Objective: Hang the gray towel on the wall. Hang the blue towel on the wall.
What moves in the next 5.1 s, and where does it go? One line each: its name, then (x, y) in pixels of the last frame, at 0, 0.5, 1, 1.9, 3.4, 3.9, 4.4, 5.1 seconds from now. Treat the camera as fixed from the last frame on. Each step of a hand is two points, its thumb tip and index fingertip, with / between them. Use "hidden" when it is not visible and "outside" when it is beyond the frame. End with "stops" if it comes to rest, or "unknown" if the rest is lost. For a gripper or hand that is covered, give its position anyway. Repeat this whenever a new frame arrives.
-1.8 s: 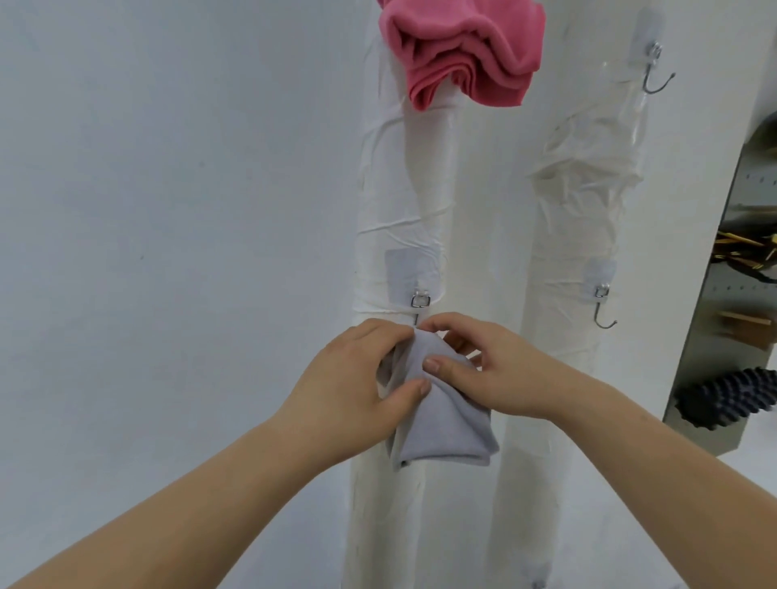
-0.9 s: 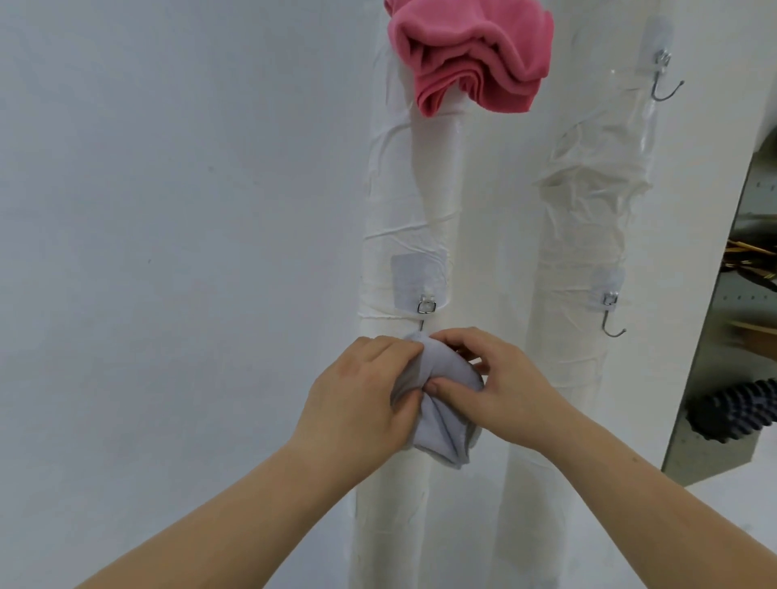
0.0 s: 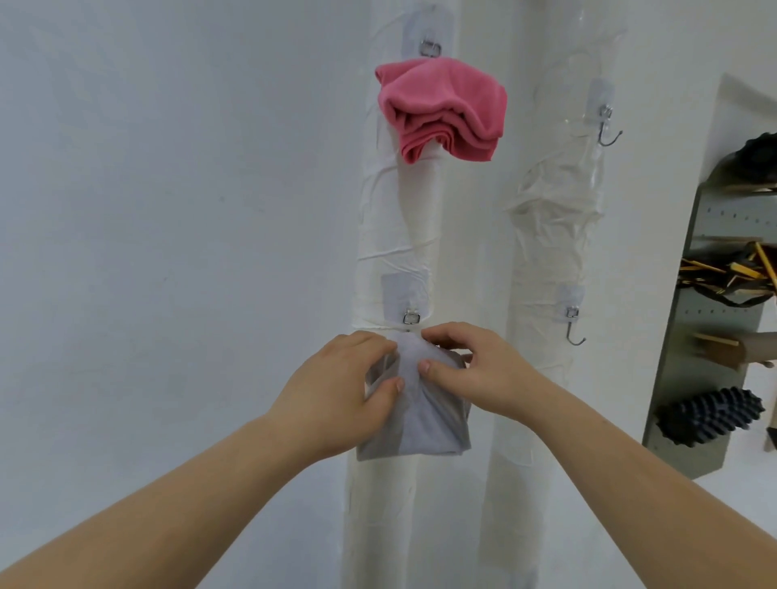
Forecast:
gray towel: (416, 401) (417, 404) (423, 409) (400, 385) stops
left hand: (398, 375)/(397, 351) (396, 383)/(397, 360) (398, 380)/(402, 359) (406, 510)/(414, 495) unknown
right hand: (423, 365)/(420, 334) (414, 369)/(407, 336) (411, 366)/(404, 347) (465, 438)/(458, 429) unknown

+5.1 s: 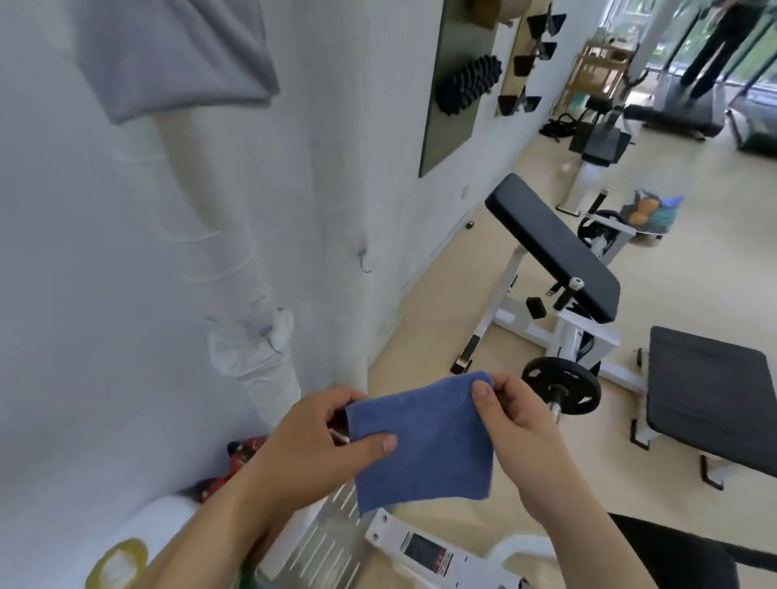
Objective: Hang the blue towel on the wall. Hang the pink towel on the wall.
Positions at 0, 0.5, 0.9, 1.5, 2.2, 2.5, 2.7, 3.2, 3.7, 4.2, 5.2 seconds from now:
blue towel: (422, 442) (406, 211) (418, 48) (393, 12) (394, 14) (394, 13) (396, 11) (394, 13) (400, 4) outside outside
left hand: (386, 441)/(375, 432) (372, 167)/(376, 169) outside outside outside outside outside outside outside outside (420, 281)/(424, 267)
right hand: (477, 382)/(465, 389) (429, 163)/(444, 165) outside outside outside outside outside outside outside outside (452, 251)/(443, 259)

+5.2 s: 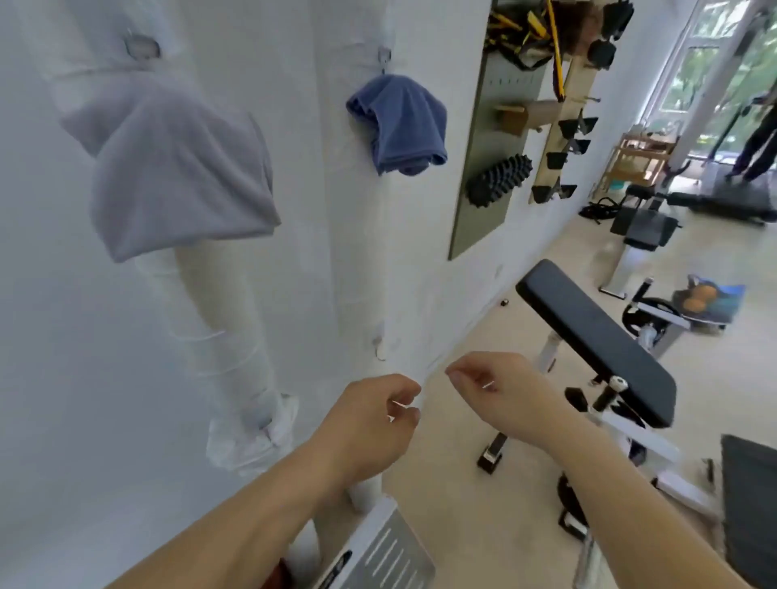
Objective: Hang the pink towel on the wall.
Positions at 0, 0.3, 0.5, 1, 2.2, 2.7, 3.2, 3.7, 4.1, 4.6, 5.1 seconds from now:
pink towel: hidden hidden outside outside hidden outside outside (280, 460) (278, 460) (273, 464) (293, 467)
left hand: (414, 406)/(422, 389) outside outside outside unknown
right hand: (453, 373)/(444, 379) outside outside outside unknown

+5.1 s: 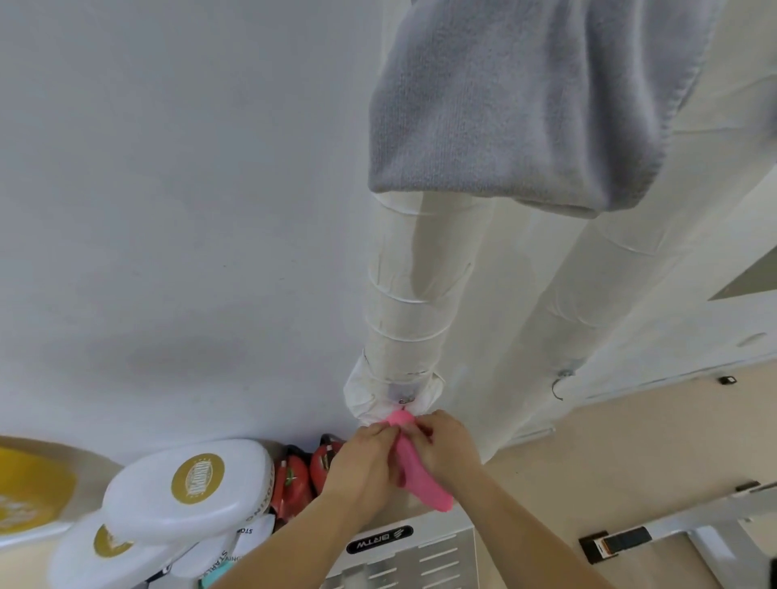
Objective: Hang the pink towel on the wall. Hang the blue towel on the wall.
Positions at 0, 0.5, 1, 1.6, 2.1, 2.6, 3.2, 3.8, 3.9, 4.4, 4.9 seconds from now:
pink towel: (415, 461) (413, 463) (409, 452) (412, 462) (403, 452) (409, 446) (400, 436) stops
left hand: (397, 449)/(402, 422) (410, 465)/(413, 420) (398, 465)/(403, 432) (396, 473)/(405, 418) (378, 467)/(390, 442) (359, 487)/(381, 467) outside unknown
right hand: (404, 421)/(404, 436) (407, 438)/(403, 412) (408, 435)/(406, 419) (404, 430)/(397, 416) (414, 437)/(404, 417) (436, 447)/(430, 435) outside unknown

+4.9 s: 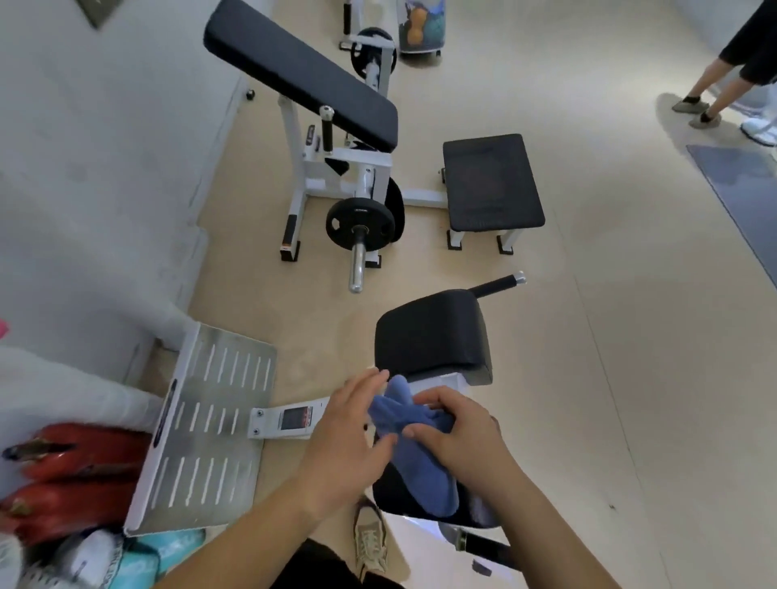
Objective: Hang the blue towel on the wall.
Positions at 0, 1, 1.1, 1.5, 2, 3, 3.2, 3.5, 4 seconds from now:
blue towel: (415, 443) outside outside outside (4, 168) (27, 181) (33, 186) (25, 187) (22, 188)
left hand: (394, 428)/(386, 371) outside outside outside outside outside outside outside outside
right hand: (408, 426)/(412, 405) outside outside (33, 159)/(36, 148) (2, 135)/(12, 132) outside outside (15, 170)/outside (15, 179)/outside

